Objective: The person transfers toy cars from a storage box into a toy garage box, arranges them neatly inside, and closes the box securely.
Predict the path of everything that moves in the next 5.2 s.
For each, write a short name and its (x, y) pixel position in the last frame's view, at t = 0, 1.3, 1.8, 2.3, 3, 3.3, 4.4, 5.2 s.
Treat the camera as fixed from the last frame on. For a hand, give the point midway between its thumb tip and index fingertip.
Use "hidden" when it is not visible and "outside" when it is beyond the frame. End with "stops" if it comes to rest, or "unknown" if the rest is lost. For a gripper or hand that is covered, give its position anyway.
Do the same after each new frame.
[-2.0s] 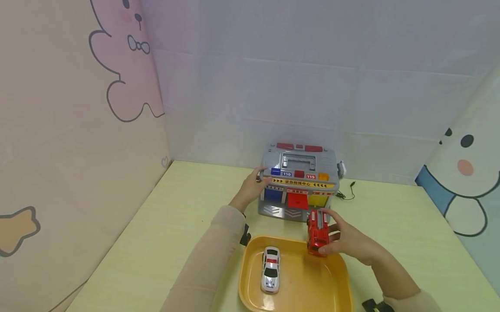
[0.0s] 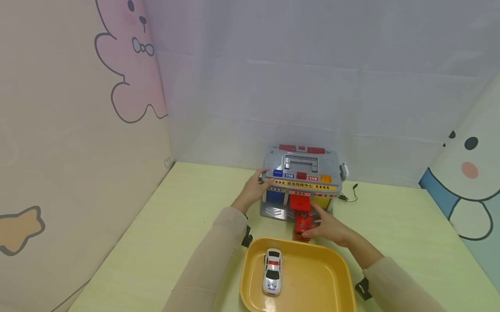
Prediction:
red toy fire truck: (303, 223) (299, 217) (298, 215) (297, 213) hidden hidden hidden hidden
right hand: (305, 218) (300, 211) (301, 216) (299, 214) (301, 217) (306, 213) (308, 192) (307, 192)

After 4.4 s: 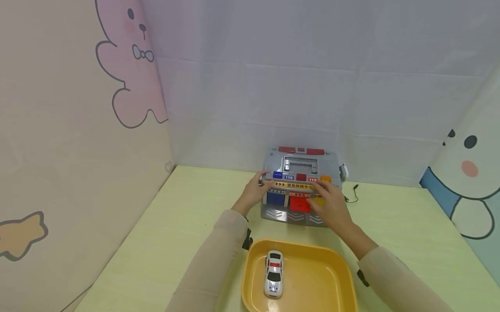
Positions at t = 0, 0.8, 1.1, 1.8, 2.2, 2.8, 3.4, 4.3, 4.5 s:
right hand: (308, 193) (307, 193) (306, 193) (305, 193) (314, 193) (319, 191) (331, 185) (329, 179) (327, 179)

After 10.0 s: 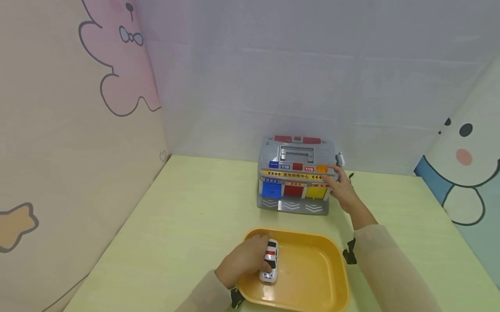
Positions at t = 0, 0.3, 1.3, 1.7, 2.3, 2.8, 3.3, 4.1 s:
white toy police car: (270, 261) (271, 263) (276, 265) (276, 266) (277, 260) (273, 248) (266, 234) (262, 214)
left hand: (269, 255) (271, 259) (277, 259) (278, 259) (278, 252) (274, 239) (266, 225) (260, 206)

